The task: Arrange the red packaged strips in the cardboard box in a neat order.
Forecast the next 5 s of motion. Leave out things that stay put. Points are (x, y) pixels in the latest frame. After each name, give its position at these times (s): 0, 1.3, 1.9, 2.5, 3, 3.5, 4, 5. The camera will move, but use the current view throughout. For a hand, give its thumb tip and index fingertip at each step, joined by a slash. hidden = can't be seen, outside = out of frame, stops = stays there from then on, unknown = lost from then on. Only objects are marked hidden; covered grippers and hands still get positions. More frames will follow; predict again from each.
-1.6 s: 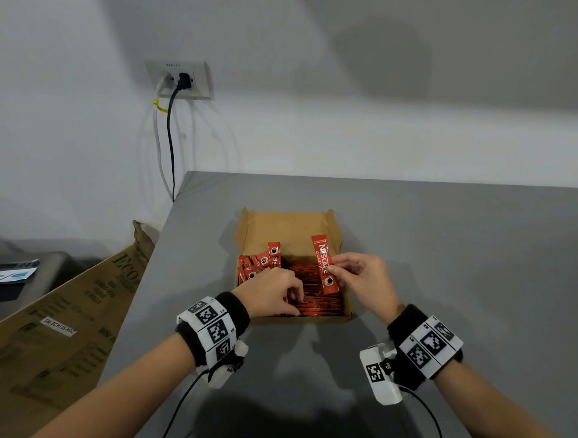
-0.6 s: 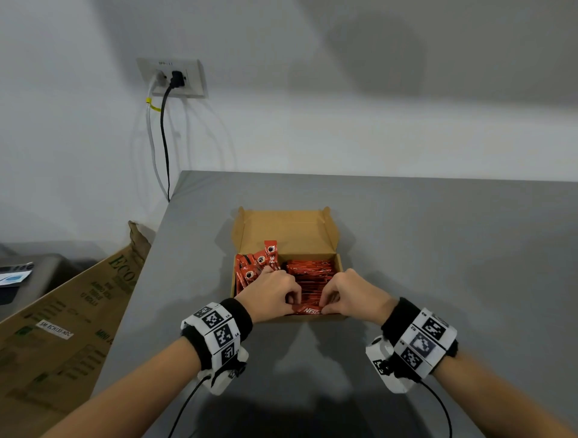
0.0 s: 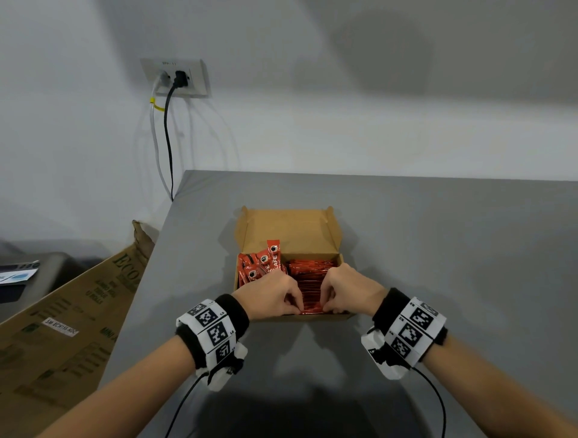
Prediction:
loose pile of red coffee sticks: (258, 265) (258, 265) (258, 265) (258, 265) (258, 265) (264, 284) (256, 278) (317, 280)
left hand: (301, 310)/(305, 309) (305, 289)/(308, 288) (301, 277)/(303, 273) (300, 275)/(305, 275) (303, 272)/(307, 273) (250, 254)/(251, 245) (245, 245)/(250, 239) (285, 274)/(278, 258)
right hand: (325, 307)/(324, 306) (327, 297)/(325, 292) (325, 280)/(324, 275) (337, 271)/(327, 275) (336, 270)/(326, 272) (268, 269)/(282, 253) (251, 289)/(261, 251) (303, 273)/(330, 245)

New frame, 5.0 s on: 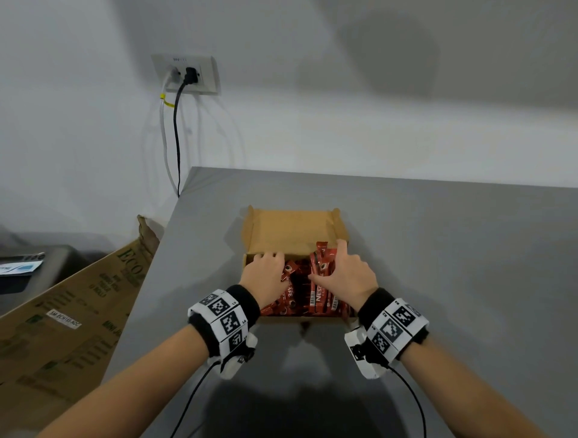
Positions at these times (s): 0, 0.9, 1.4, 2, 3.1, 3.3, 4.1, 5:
loose pile of red coffee sticks: (322, 280) (324, 281) (324, 281) (313, 286) (324, 275) (324, 275) (318, 284) (321, 284)
left hand: (290, 273)/(283, 257) (305, 280)/(294, 266) (311, 278)/(303, 263) (317, 244)/(314, 230) (243, 258)/(248, 246) (245, 256)/(250, 243) (286, 275)/(275, 267) (276, 275)/(270, 269)
right hand: (308, 272)/(336, 246) (327, 273)/(337, 261) (346, 281)/(348, 272) (314, 263)/(310, 251) (244, 281)/(260, 274) (249, 284)/(264, 267) (318, 261)/(329, 250) (330, 263)/(330, 254)

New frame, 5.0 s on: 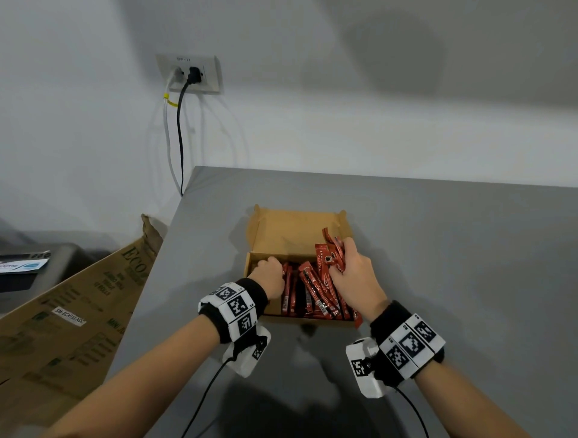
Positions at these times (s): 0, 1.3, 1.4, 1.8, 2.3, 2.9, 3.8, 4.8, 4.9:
loose pile of red coffee sticks: (323, 284) (317, 274) (316, 275) (316, 280) (314, 274) (318, 289) (311, 292) stops
bundle of red coffee sticks: hidden (264, 243) (261, 246) (258, 256) (263, 251) (274, 242) (252, 243) (260, 232) (257, 233)
small bunch of red coffee sticks: hidden hidden hidden hidden hidden (304, 259) (333, 236) (299, 245) (293, 245)
red Nescafe stick: hidden hidden hidden hidden hidden hidden (287, 253) (282, 249) (274, 251)
left hand: (278, 274)/(272, 268) (260, 255)/(257, 246) (256, 259)/(256, 246) (245, 270)/(253, 256) (251, 263)/(257, 254) (293, 242)/(290, 242) (271, 242)/(268, 229) (279, 233)/(278, 220) (274, 238)/(275, 231)
right hand: (332, 262)/(332, 253) (294, 292)/(310, 280) (291, 296)/(307, 276) (315, 276)/(320, 271) (292, 281)/(310, 260) (299, 269)/(305, 258) (325, 236)/(324, 241) (291, 251)/(291, 250) (284, 253)/(284, 253)

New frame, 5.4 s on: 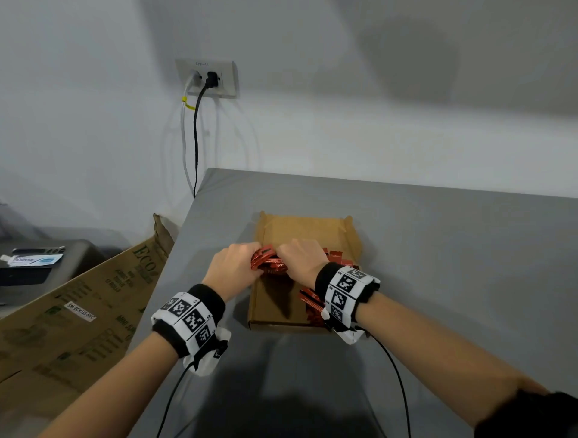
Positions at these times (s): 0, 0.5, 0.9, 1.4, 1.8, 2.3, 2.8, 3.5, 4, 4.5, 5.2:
bundle of red coffee sticks: (260, 257) (271, 250) (279, 257) (283, 236) (282, 245) (267, 239) (269, 235) (261, 258) (266, 259) (281, 246) (285, 245)
small bunch of red coffee sticks: (278, 265) (303, 243) (317, 247) (315, 242) (320, 245) (343, 238) (317, 234) (282, 263) (283, 265) (300, 242) (307, 246)
red Nescafe stick: hidden hidden hidden hidden (298, 250) (300, 240) (285, 235) hidden hidden hidden hidden
left hand: (263, 265)/(261, 258) (279, 269)/(265, 251) (285, 268)/(276, 251) (300, 236)/(299, 231) (302, 249)/(301, 252) (282, 236)/(277, 239) (286, 232)/(285, 228) (271, 264)/(265, 259) (272, 266)/(267, 261) (303, 250)/(303, 239) (302, 253)/(301, 256)
right hand: (289, 257)/(284, 258) (307, 249)/(307, 245) (310, 266)/(314, 254) (304, 253)/(308, 232) (296, 262)/(306, 243) (317, 241)/(318, 234) (297, 233)/(298, 220) (288, 264)/(287, 257) (291, 261)/(288, 258) (292, 267)/(300, 205) (288, 274)/(304, 208)

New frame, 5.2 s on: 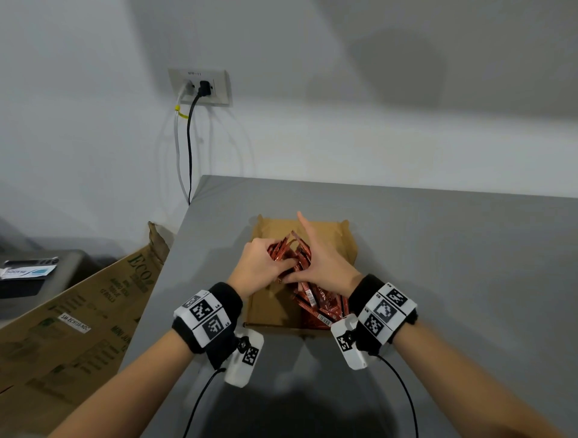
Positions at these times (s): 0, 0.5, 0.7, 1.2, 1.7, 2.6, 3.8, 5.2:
bundle of red coffee sticks: (280, 250) (261, 245) (256, 244) (261, 248) (247, 252) (262, 274) (261, 272) (257, 244)
small bunch of red coffee sticks: (302, 251) (318, 246) (334, 235) (322, 242) (277, 257) (288, 274) (286, 273) (340, 239)
red Nescafe stick: hidden (299, 252) (299, 247) (296, 242) (267, 274) hidden hidden hidden
left hand: (297, 258)/(295, 261) (287, 244)/(285, 239) (273, 247)/(279, 243) (283, 252)/(284, 250) (258, 259)/(258, 261) (267, 277)/(264, 273) (268, 276)/(268, 268) (280, 241)/(269, 232)
right hand: (283, 279)/(298, 213) (304, 247)/(300, 258) (307, 241)/(309, 234) (294, 250)/(299, 234) (276, 268)/(279, 265) (296, 280)/(298, 271) (288, 284)/(291, 268) (320, 237)/(317, 238)

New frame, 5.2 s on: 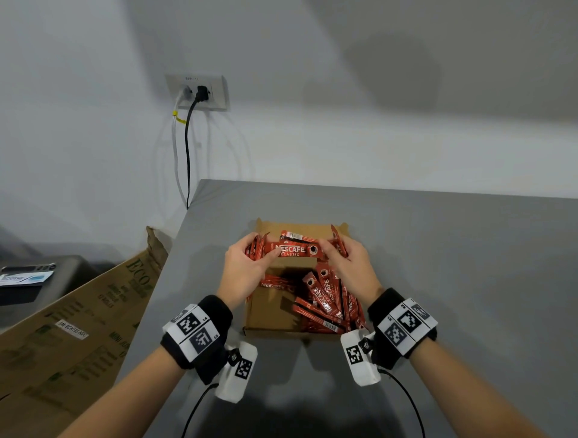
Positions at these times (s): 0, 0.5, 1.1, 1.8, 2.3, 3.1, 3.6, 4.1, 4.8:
bundle of red coffee sticks: (256, 248) (253, 248) (273, 251) (265, 246) (279, 255) (257, 263) (256, 268) (253, 295) (254, 299)
small bunch of red coffee sticks: (339, 242) (358, 232) (328, 234) (349, 236) (356, 230) (313, 254) (286, 268) (290, 262) (275, 276)
red Nescafe stick: (293, 249) (288, 245) (293, 254) (300, 242) (306, 260) hidden hidden hidden hidden
left hand: (279, 246)/(267, 236) (271, 245)/(268, 240) (295, 250)/(294, 252) (287, 238)/(285, 248) (300, 254)/(300, 254) (265, 265)/(256, 273) (270, 272)/(264, 277) (275, 295)/(278, 294) (271, 304)/(276, 303)
right hand: (318, 240)/(316, 242) (338, 231)/(330, 243) (300, 247)/(305, 251) (316, 240)/(322, 234) (354, 219)/(338, 225) (299, 264)/(304, 265) (280, 276)/(290, 278) (285, 268)/(292, 267) (287, 278)/(287, 276)

